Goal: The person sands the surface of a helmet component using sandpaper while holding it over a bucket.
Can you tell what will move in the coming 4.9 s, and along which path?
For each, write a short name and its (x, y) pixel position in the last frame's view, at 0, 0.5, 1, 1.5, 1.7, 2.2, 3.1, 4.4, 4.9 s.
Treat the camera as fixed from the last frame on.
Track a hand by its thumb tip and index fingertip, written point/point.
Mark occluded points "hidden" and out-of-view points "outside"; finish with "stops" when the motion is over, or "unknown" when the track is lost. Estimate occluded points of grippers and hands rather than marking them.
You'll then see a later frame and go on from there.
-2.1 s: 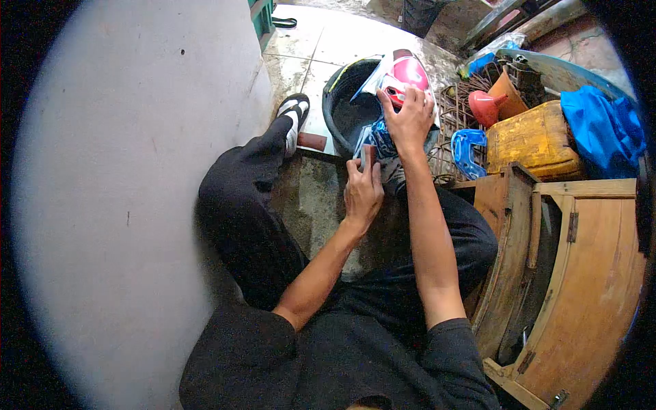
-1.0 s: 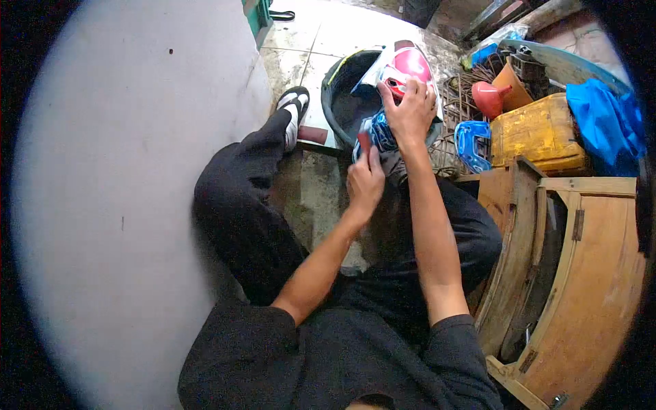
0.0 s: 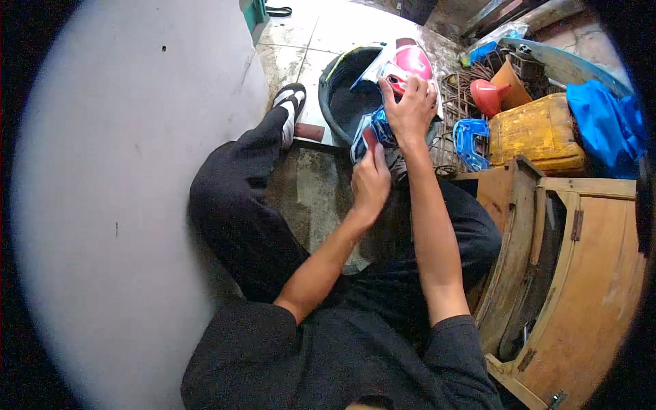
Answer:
reddish-brown sandpaper piece: (370, 140) (367, 136) (362, 132) (367, 132) (370, 136) (359, 126) (366, 129) (368, 123) (369, 136)
left hand: (379, 146)/(376, 148) (374, 139)/(373, 141) (371, 135)/(374, 144) (375, 136)/(375, 142) (378, 140)/(379, 146) (368, 128)/(370, 134) (373, 136)/(366, 121) (375, 134)/(367, 114) (382, 148)/(373, 124)

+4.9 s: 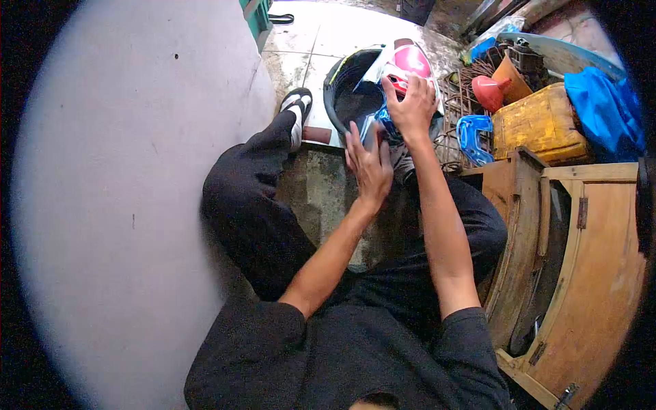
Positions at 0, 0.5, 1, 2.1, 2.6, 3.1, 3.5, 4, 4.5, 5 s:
reddish-brown sandpaper piece: (373, 134) (376, 138) (383, 144) (376, 134) (376, 136) (377, 140) (376, 133) (373, 127) (379, 141) (357, 135)
left hand: (385, 145)/(376, 123) (386, 148)/(376, 125) (395, 153)/(383, 129) (383, 143)/(375, 125) (382, 142)/(378, 136) (380, 144)/(360, 132) (382, 139)/(376, 131) (379, 132)/(366, 123) (385, 145)/(376, 136) (368, 137)/(352, 127)
right hand: (381, 82)/(408, 78) (383, 90)/(409, 74) (389, 84)/(408, 76) (391, 84)/(409, 75) stops

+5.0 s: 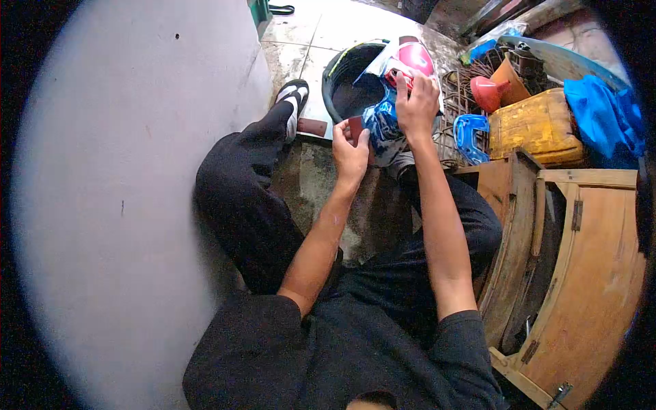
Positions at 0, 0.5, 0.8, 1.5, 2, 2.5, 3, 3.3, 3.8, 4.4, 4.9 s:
reddish-brown sandpaper piece: (356, 128) (368, 120) (370, 119) (372, 125) (371, 123) (372, 126) (372, 127) (370, 119) (371, 125) (370, 116) (371, 117)
left hand: (367, 130)/(350, 120) (374, 116)/(368, 111) (373, 116)/(369, 112) (376, 121)/(373, 119) (376, 122)/(373, 121) (378, 123)/(377, 124) (376, 122)/(372, 120) (375, 118)/(373, 116) (374, 118)/(372, 115) (372, 114)/(370, 113) (373, 113)/(369, 110)

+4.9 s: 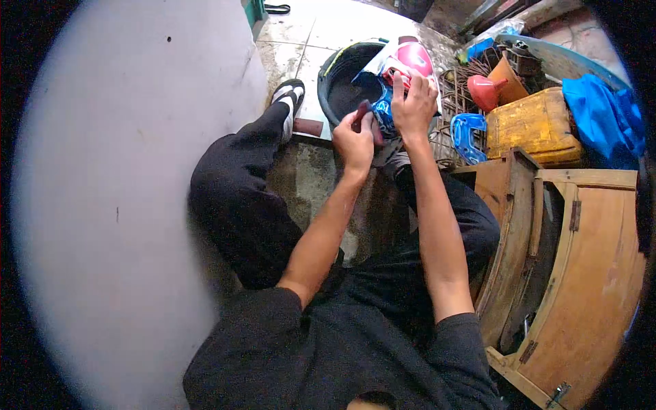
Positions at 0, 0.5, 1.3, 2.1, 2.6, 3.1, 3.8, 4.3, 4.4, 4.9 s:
left hand: (369, 113)/(365, 110) (372, 118)/(368, 117) (371, 118)/(366, 121) (372, 118)/(368, 123) (364, 115)/(359, 114) (370, 117)/(365, 119) (376, 113)/(372, 117) (373, 110)/(371, 115) (376, 117)/(373, 121) (374, 106)/(370, 112)

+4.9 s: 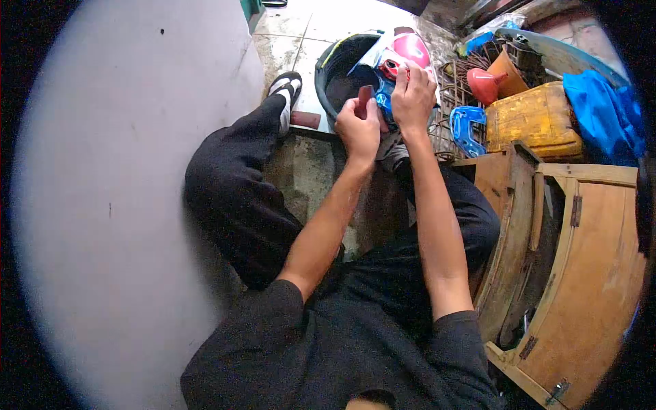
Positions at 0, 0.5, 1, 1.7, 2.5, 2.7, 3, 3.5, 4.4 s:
left hand: (372, 97)/(368, 104) (373, 104)/(372, 110) (377, 109)/(374, 115) (375, 105)/(372, 112) (363, 99)/(360, 103) (371, 95)/(366, 98) (376, 93)/(371, 93) (376, 97)/(371, 95) (378, 95)/(373, 89)

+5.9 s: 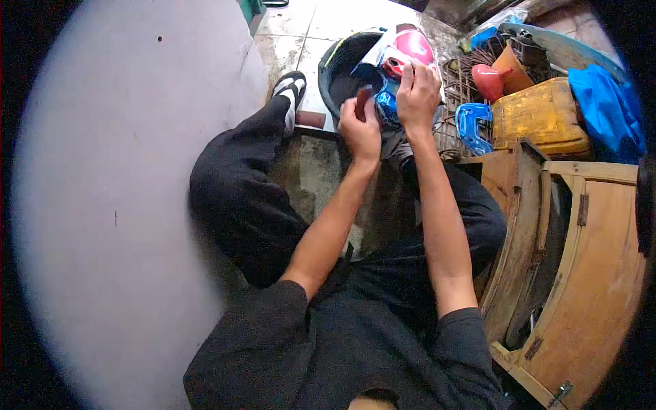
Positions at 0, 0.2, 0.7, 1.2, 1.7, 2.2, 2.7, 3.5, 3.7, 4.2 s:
reddish-brown sandpaper piece: (363, 104) (360, 101) (371, 112) (365, 95) (370, 99) (369, 89) (367, 100) (350, 97) (361, 107) (374, 107)
left hand: (371, 98)/(365, 102) (368, 96)/(362, 98) (380, 112)/(371, 108) (372, 96)/(370, 98) (377, 101)/(369, 101) (377, 91)/(371, 93) (376, 99)/(370, 102) (359, 99)/(346, 96) (371, 109)/(360, 104) (377, 115)/(379, 93)

